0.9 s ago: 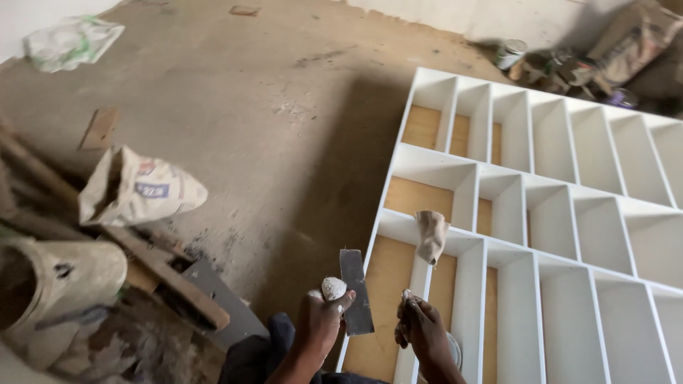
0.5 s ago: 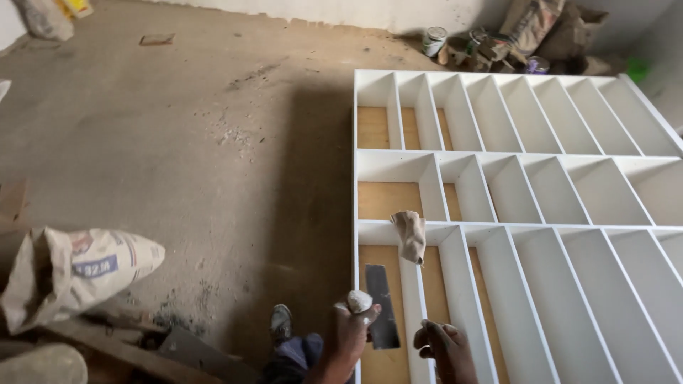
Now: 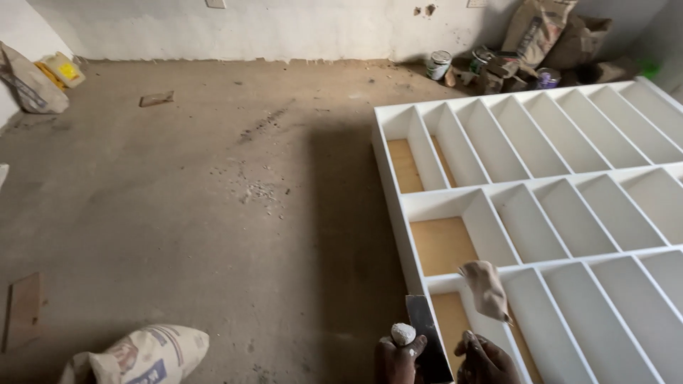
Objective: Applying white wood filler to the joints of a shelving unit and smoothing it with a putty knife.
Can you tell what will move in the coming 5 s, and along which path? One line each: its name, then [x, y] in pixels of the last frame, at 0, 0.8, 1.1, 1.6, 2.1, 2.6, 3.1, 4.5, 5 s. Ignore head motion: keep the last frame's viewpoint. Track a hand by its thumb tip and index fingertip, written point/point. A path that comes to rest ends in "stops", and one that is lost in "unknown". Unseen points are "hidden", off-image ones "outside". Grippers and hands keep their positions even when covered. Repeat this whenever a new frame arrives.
black sandpaper sheet: [427, 337] [364, 220] [362, 142] [364, 76] [344, 38] [354, 7] outside outside [455, 2]
white lump of wood filler in wrapping: [402, 334] [341, 214] [343, 139] [343, 75] [329, 41] [341, 8] outside outside outside
left hand: [425, 336]/[418, 342] [356, 211]/[351, 221] [358, 137]/[353, 148] [354, 76]/[352, 79] [337, 43]/[328, 47] [347, 8]/[346, 15] outside outside outside/[435, 6]
right hand: [471, 333]/[464, 348] [380, 222]/[374, 228] [371, 142]/[367, 145] [368, 72]/[367, 75] [343, 27]/[345, 33] outside/[354, 2] outside outside [454, 3]/[456, 1]

